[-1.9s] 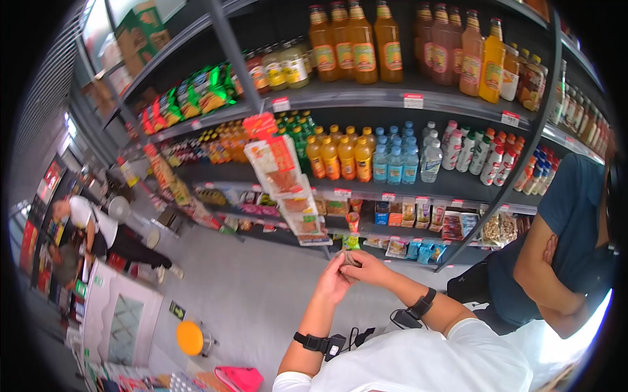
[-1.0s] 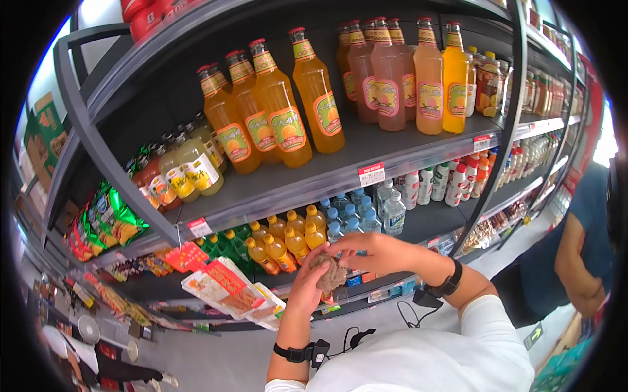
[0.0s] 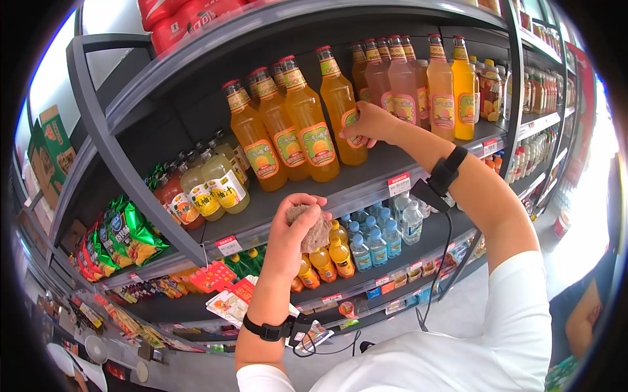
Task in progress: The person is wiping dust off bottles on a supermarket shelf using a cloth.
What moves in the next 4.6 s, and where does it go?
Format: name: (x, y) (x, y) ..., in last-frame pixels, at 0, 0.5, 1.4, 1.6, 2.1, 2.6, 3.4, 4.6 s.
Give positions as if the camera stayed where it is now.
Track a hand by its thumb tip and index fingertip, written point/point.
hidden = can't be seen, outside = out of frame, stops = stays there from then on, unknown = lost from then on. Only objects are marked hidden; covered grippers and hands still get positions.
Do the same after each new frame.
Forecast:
brown cloth: (312, 227) (312, 226) (309, 237) (304, 241) (314, 244) (323, 248) (316, 248) (368, 196)
orange soda glass bottle: (343, 113) (327, 104) hidden hidden (321, 103) stops
orange soda glass bottle: (312, 127) (312, 127) (312, 127) (312, 127) (309, 124) (325, 116) (313, 114) (308, 116)
left hand: (315, 209)/(313, 201) (314, 208)/(312, 200) (312, 220)/(307, 212) (309, 224)/(303, 219) (318, 227)/(314, 220) (324, 229)/(321, 223) (316, 232)/(313, 224) (345, 176)/(378, 169)
right hand: (342, 137)/(355, 119) (326, 124)/(336, 122) (325, 117)/(322, 110) (332, 115)/(326, 104) (312, 145)/(314, 123) (324, 134)/(328, 116) (309, 128)/(316, 112) (363, 219)/(361, 175)

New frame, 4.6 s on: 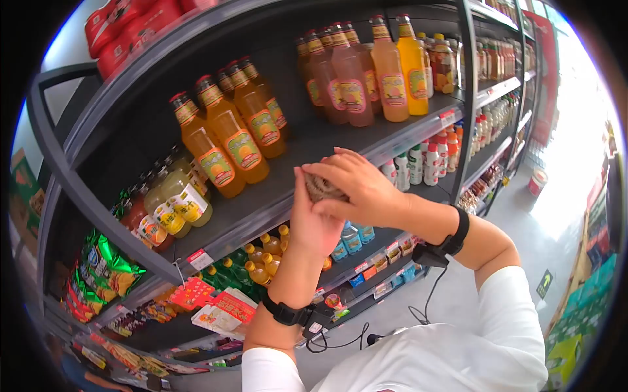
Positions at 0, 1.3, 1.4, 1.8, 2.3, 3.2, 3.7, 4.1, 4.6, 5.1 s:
brown cloth: (322, 186) (431, 42) (449, 43) (497, 104) (401, 175) (387, 246) (397, 216) (408, 288) (415, 206) (314, 144)
orange soda glass bottle: (412, 71) (420, 69) (434, 62) (484, 129) (387, 245) (396, 310) (373, 278) (349, 257) (363, 258) (323, 254)
left hand: (296, 170)/(328, 158) (429, 145)/(421, 136) (434, 145)/(422, 135) (484, 191)/(452, 144) (410, 266)/(378, 251) (400, 344)/(411, 313) (399, 296)/(368, 281) (391, 278)/(354, 271) (401, 271)/(362, 262) (366, 276)/(332, 258)
right hand: (321, 210)/(310, 167) (411, 24)/(409, 26) (429, 18)/(424, 20) (485, 77)/(471, 79) (411, 148)/(398, 151) (397, 224)/(350, 245) (394, 234)/(370, 206) (403, 286)/(391, 289) (407, 213)/(403, 197) (326, 147)/(307, 142)

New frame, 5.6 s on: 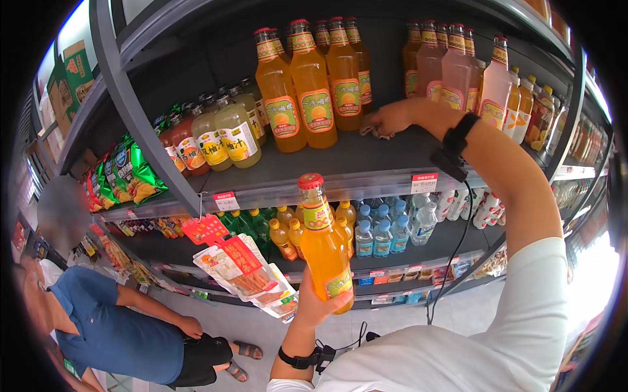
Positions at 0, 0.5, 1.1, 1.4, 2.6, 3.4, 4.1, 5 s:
brown cloth: (371, 127) (422, 153) (435, 150) stops
orange soda glass bottle: (325, 250) (331, 244) (395, 193) (430, 157) (349, 89) stops
pink soda glass bottle: (495, 90) (495, 90) (495, 90) (495, 90) (495, 90) (495, 90) (499, 106) (539, 118)
left hand: (351, 293)/(334, 257) (358, 287)/(343, 250) (411, 254)/(371, 188) (422, 248)/(346, 161) (349, 250)/(315, 206) (389, 237)/(365, 189) (487, 174)/(470, 127) (472, 105)/(435, 82)
right hand: (383, 135)/(364, 130) (437, 151)/(418, 146) (398, 250)/(383, 197) (427, 204)/(414, 157) (334, 96)/(339, 86) (475, 88)/(483, 61) (495, 112)/(510, 97) (539, 124)/(543, 113)

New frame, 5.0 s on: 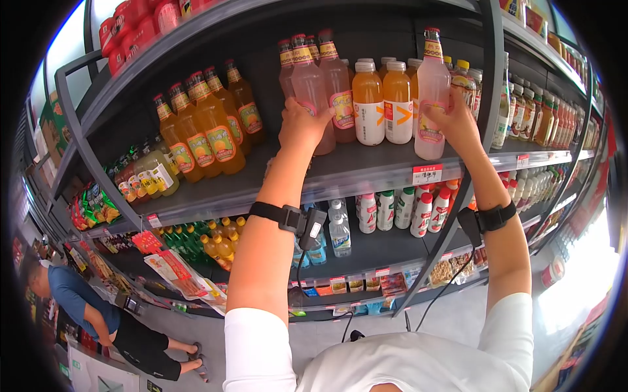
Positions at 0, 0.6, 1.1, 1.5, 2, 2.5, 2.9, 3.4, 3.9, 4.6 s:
orange soda glass bottle: (277, 94) (277, 94) (277, 94) (277, 94) (277, 94) (277, 94) (277, 94) (277, 94) (277, 94) (301, 91)
pink soda glass bottle: (311, 98) (340, 100) (381, 98) (362, 99) stops
pink soda glass bottle: (289, 83) (289, 83) (289, 83) (289, 83) (297, 103) (287, 101) (309, 106) (318, 105) (255, 102) (255, 102)
left hand: (332, 112)/(292, 100) (361, 118)/(324, 102) (399, 118)/(365, 97) (344, 129)/(313, 100) (253, 168)/(239, 142) (242, 169)/(231, 146) (240, 165)/(232, 143) (234, 166)/(227, 144) (229, 170)/(221, 147) (216, 198)/(206, 172)
right hand: (425, 108)/(444, 93) (427, 107)/(446, 92) (427, 110)/(444, 90) (378, 99)/(381, 67) (267, 71)/(296, 55) (274, 63)/(300, 52) (304, 58)/(332, 49) (323, 58)/(353, 53) (272, 66)/(287, 47) (273, 56)/(283, 57)

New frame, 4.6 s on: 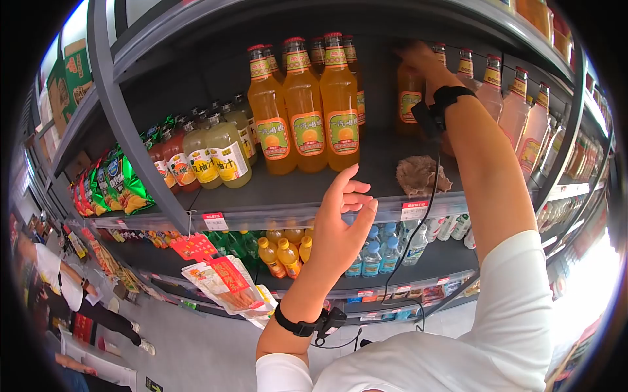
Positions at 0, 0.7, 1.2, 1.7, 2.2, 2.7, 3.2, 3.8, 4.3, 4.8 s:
brown cloth: (422, 175) (422, 175) (422, 175) (421, 180) (404, 165) (294, 295) (331, 340) (356, 331) (335, 331) (343, 316)
orange soda glass bottle: (410, 93) (461, 103) (402, 169) (314, 233) (315, 251) (315, 259) (326, 337) (348, 339) (320, 333) (328, 328)
left hand: (375, 205)/(356, 168) (410, 182)/(383, 136) (422, 237)/(383, 174) (353, 287)/(330, 249) (344, 311)/(325, 269) (330, 319)/(288, 285) (361, 385)/(335, 348) (378, 377)/(340, 355) (344, 377)/(302, 355) (362, 362)/(330, 332)
right hand: (392, 49)/(397, 52) (477, 63)/(478, 40) (469, 135)/(446, 122) (414, 169)/(413, 155) (405, 148)/(400, 137) (286, 276)/(299, 223) (324, 324)/(276, 298) (344, 299)/(325, 292) (317, 297)/(289, 304) (353, 291)/(328, 274)

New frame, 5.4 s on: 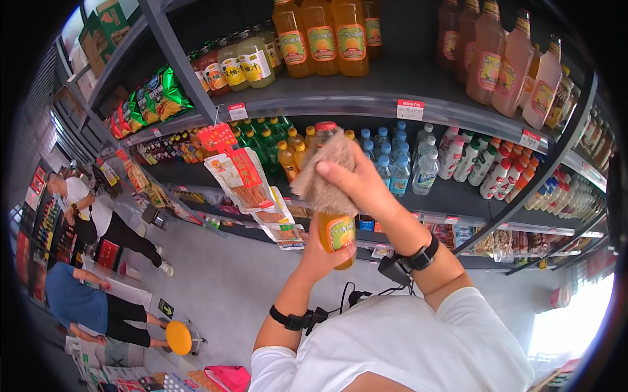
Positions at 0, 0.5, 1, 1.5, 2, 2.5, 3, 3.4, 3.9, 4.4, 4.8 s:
brown cloth: (327, 179) (319, 206) (270, 245) (322, 213) (393, 182) (439, 178) (417, 65) (407, 58) (409, 53) (435, 82) (432, 61)
orange soda glass bottle: (335, 211) (295, 201) (250, 226) (301, 226) (352, 193) (400, 171) (373, 137) (351, 139) (346, 145) (352, 134) (358, 112)
left hand: (354, 246)/(330, 207) (331, 245)/(308, 208) (302, 255)/(255, 228) (320, 274)/(329, 237) (385, 241)/(375, 206) (424, 231)/(420, 191) (386, 196)/(393, 161) (349, 193)/(364, 154) (337, 192)/(355, 161) (348, 185)/(365, 151) (365, 163)/(366, 124)
right hand: (323, 165)/(322, 143) (302, 186)/(290, 177) (265, 250)/(260, 212) (303, 164)/(272, 192) (392, 174)/(377, 174) (434, 167)/(426, 168) (422, 76)/(420, 65) (408, 68)/(399, 59) (411, 62)/(407, 56) (458, 92)/(450, 92) (392, 89)/(397, 73)

